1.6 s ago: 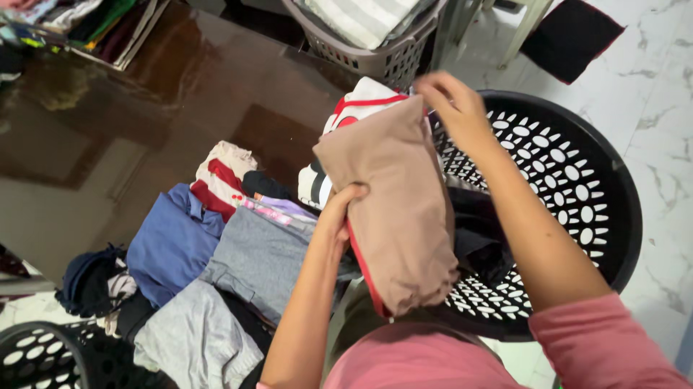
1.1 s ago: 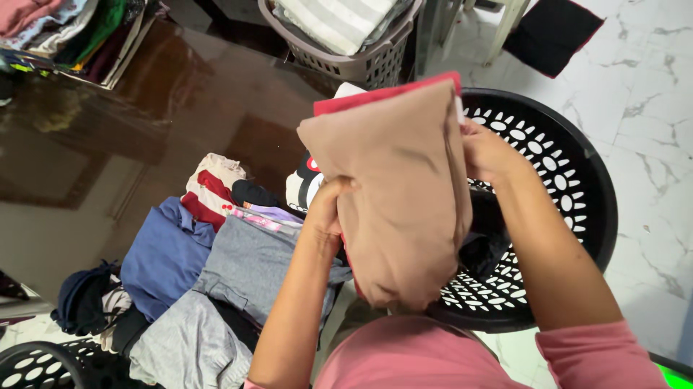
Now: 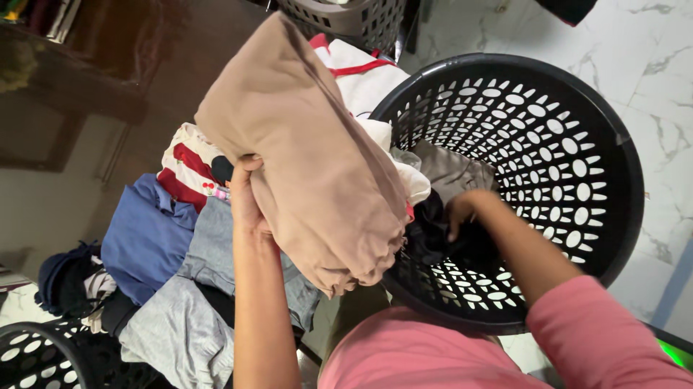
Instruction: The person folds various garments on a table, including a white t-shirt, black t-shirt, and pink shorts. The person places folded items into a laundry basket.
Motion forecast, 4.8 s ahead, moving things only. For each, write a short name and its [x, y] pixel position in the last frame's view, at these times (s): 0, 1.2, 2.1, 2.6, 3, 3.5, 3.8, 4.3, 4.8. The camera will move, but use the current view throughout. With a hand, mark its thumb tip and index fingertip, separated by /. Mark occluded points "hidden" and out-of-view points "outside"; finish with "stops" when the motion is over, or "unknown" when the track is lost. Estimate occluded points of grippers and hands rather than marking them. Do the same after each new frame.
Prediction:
folded stack with tan shorts on top: [303, 162] [291, 153] [276, 173] [374, 247] [513, 230] [413, 299] stops
folded beige garment: [455, 171] [456, 185] [463, 149] hidden hidden hidden hidden hidden hidden
left hand: [258, 159]/[279, 137] [243, 154]/[262, 133] [230, 181]/[251, 161] [322, 148]/[367, 126] [530, 104]/[545, 108] [571, 161]/[579, 133] [330, 164]/[311, 128] [246, 219]/[236, 204] [231, 211]/[222, 194]
right hand: [459, 236]/[450, 216] [441, 182]/[435, 158] [471, 133]/[456, 121] [502, 117]/[496, 106] [539, 103]/[527, 104] [505, 109]/[496, 100] [394, 121]/[385, 106] [281, 132]/[274, 117] [249, 167]/[247, 155]

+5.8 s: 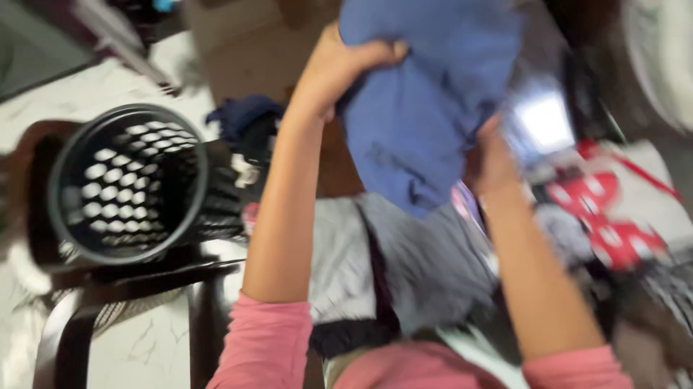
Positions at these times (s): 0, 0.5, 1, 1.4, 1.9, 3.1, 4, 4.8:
folded blue garment: [428, 92] outside [649, 282] [615, 271] [649, 302] [649, 302] [649, 302] hidden
white Minnie Mouse shirt: [606, 211] [606, 211] [606, 211] [606, 211] [551, 159] outside [620, 295] [588, 378]
left hand: [394, 53]/[386, 31] outside [621, 308]/[588, 284] [591, 267]/[585, 245] [508, 128]/[484, 107] outside [583, 320]/[630, 270] [420, 258]/[418, 235]
right hand: [479, 124]/[465, 102] outside [615, 234]/[627, 190] [568, 276]/[603, 245] [608, 126]/[645, 93] outside [563, 303]/[626, 266] [458, 246]/[456, 209]

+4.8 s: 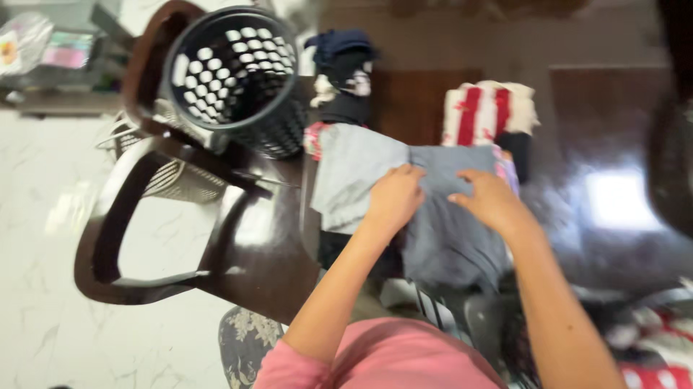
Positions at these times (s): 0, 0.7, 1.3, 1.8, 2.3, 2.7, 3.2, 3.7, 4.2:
left hand: [416, 193]/[421, 174] [410, 201]/[411, 170] [447, 190]/[448, 145] [422, 184]/[426, 139] [390, 173]/[385, 128] [392, 169]/[383, 124] [397, 164]/[386, 122] stops
right hand: [448, 199]/[456, 174] [414, 200]/[411, 161] [444, 172]/[474, 136] [425, 165]/[459, 133] [399, 161]/[432, 133] [400, 160]/[430, 127] [404, 172]/[429, 135] [406, 174]/[434, 140] [408, 175]/[436, 139]

